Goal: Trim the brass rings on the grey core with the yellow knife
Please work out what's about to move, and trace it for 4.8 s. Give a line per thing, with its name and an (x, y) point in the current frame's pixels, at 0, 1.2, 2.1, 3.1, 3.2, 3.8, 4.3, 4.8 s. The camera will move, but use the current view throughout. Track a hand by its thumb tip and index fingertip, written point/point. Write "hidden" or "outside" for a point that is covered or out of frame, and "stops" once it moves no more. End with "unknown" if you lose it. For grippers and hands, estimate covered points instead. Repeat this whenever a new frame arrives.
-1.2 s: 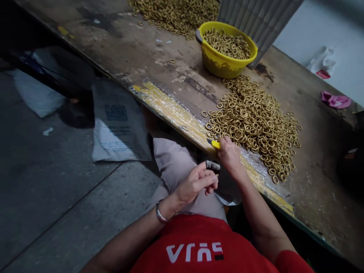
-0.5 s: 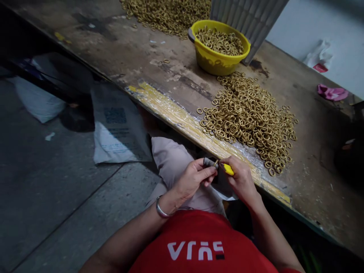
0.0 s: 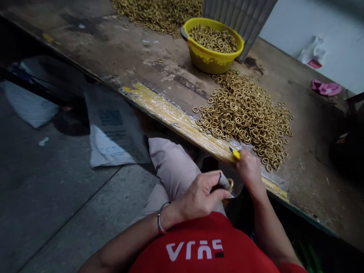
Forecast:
yellow utility knife: (235, 153) (228, 164) (238, 151) (232, 158) (231, 160) (222, 168) (214, 135) (233, 156)
brass ring: hidden hidden hidden (214, 161) (214, 163) (216, 164) (215, 172) hidden
left hand: (228, 188)/(222, 192) (213, 173)/(213, 173) (220, 179)/(215, 179) (214, 167)/(215, 167) (216, 169)/(216, 170) (214, 169)/(212, 174) (217, 174)/(212, 173) (211, 164)/(211, 165)
right hand: (242, 161)/(237, 158) (216, 163)/(221, 169) (241, 155)/(237, 153) (217, 160)/(218, 162) (217, 161)/(217, 165) (226, 165)/(224, 165) (221, 139)/(218, 138) (220, 156)/(219, 158)

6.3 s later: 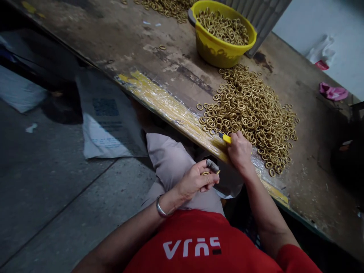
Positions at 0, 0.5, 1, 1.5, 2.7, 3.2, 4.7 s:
yellow utility knife: (226, 138) (247, 158) (229, 175) (231, 155) (241, 169) (237, 170) (251, 169)
brass ring: hidden (223, 160) (221, 170) (222, 174) hidden hidden hidden
left hand: (221, 176)/(215, 173) (215, 164)/(215, 167) (224, 176)/(218, 177) (222, 182)/(218, 185) (220, 178)/(218, 176) (222, 164)/(215, 167) (230, 172)/(229, 170)
right hand: (233, 143)/(229, 140) (230, 159)/(227, 161) (229, 174)/(221, 172) (241, 163)/(237, 160) (223, 169)/(220, 171) (231, 168)/(226, 168) (235, 168)/(231, 168)

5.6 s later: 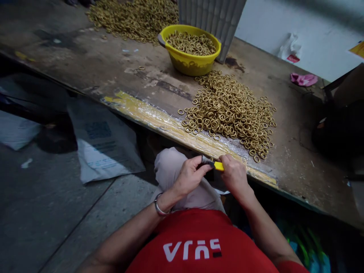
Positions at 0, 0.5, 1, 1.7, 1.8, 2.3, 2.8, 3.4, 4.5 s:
yellow utility knife: (218, 165) (215, 137) (231, 151) (218, 164) (218, 164) (213, 140) (221, 137) (228, 141) (229, 145)
brass ring: hidden hidden hidden hidden hidden hidden hidden (218, 142) (216, 150)
left hand: (211, 167)/(209, 171) (214, 161)/(210, 161) (213, 155)/(215, 156) (214, 164)/(211, 166) (212, 164)/(210, 166) (207, 154)/(202, 160) (205, 151)/(204, 158) (216, 148)/(211, 150) (218, 147)/(215, 153)
right hand: (222, 163)/(219, 163) (219, 140)/(218, 140) (219, 151)/(218, 155) (222, 163)/(217, 164) (223, 162)/(219, 161) (217, 141)/(213, 139) (220, 139)/(219, 138) (223, 145)/(223, 147) (217, 148)/(215, 151)

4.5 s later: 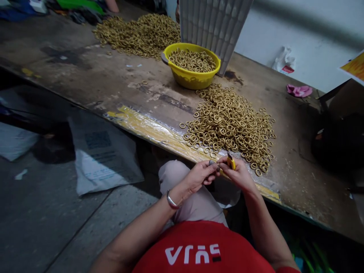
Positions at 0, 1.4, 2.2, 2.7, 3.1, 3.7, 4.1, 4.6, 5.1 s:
yellow utility knife: (231, 162) (222, 182) (216, 180) (211, 168) (230, 169) (222, 183) (218, 179) (212, 154) (226, 165)
brass ring: (218, 167) (212, 174) (211, 176) (202, 180) hidden hidden hidden hidden hidden
left hand: (221, 165)/(218, 169) (214, 176)/(210, 178) (210, 183)/(209, 186) (201, 179)/(201, 180) (207, 175)/(207, 177) (216, 182)/(211, 184) (212, 181)/(210, 184) (206, 176)/(203, 176) (207, 174)/(209, 174)
right hand: (219, 165)/(218, 167) (220, 183)/(214, 181) (222, 178)/(217, 174) (214, 170)/(211, 168) (216, 171)/(216, 175) (226, 184)/(218, 181) (226, 176)/(222, 176) (217, 159)/(214, 158) (212, 167)/(212, 169)

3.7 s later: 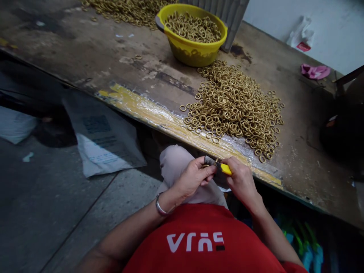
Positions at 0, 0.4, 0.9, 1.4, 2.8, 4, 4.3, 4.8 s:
yellow utility knife: (225, 168) (221, 164) (214, 140) (230, 150) (224, 153) (233, 157) (224, 165) (255, 161)
brass ring: (217, 162) (214, 159) (208, 160) hidden hidden hidden hidden hidden
brass ring: hidden hidden hidden (211, 156) (214, 165) hidden hidden hidden
brass ring: hidden hidden hidden hidden hidden (217, 159) (218, 161) (223, 175)
left hand: (219, 167)/(213, 169) (215, 167)/(212, 169) (208, 161)/(205, 161) (210, 159)/(211, 159) (215, 174)/(212, 176) (219, 164)/(217, 166) (220, 165)/(217, 168) (225, 182)/(217, 188)
right hand: (229, 170)/(220, 167) (228, 162)/(224, 162) (220, 145)/(217, 143) (215, 152)/(215, 154) (235, 156)/(230, 154) (222, 157)/(221, 163) (227, 164)/(223, 166) (257, 163)/(253, 159)

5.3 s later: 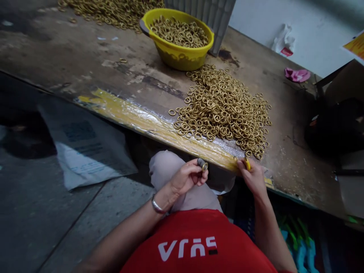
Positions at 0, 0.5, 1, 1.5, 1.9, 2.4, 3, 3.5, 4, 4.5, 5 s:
yellow utility knife: (247, 163) (227, 164) (226, 162) (214, 172) (220, 159) (273, 156) (231, 136) (235, 147) (233, 162) (212, 160) (214, 160)
brass ring: (236, 159) (210, 167) (207, 166) (206, 165) (208, 174) (203, 167) (198, 164) (195, 163) hidden hidden hidden
brass ring: hidden hidden hidden hidden hidden hidden hidden (226, 159) (219, 164) (201, 168) (198, 163)
left hand: (203, 170)/(204, 170) (201, 163)/(204, 162) (208, 170)/(206, 171) (207, 170)/(203, 173) (206, 182)/(202, 185) (203, 169)/(199, 173) (199, 168)/(196, 170) (194, 166)/(195, 162) (200, 166)/(199, 170) (199, 174)/(200, 171) (199, 169)/(195, 170)
right hand: (239, 161)/(238, 166) (214, 165)/(215, 170) (212, 164)/(210, 166) (218, 173)/(210, 170) (230, 164)/(224, 162) (260, 152)/(263, 151) (220, 136)/(225, 134) (228, 149)/(232, 154) (223, 164)/(227, 169) (202, 163)/(208, 167) (202, 161)/(209, 170)

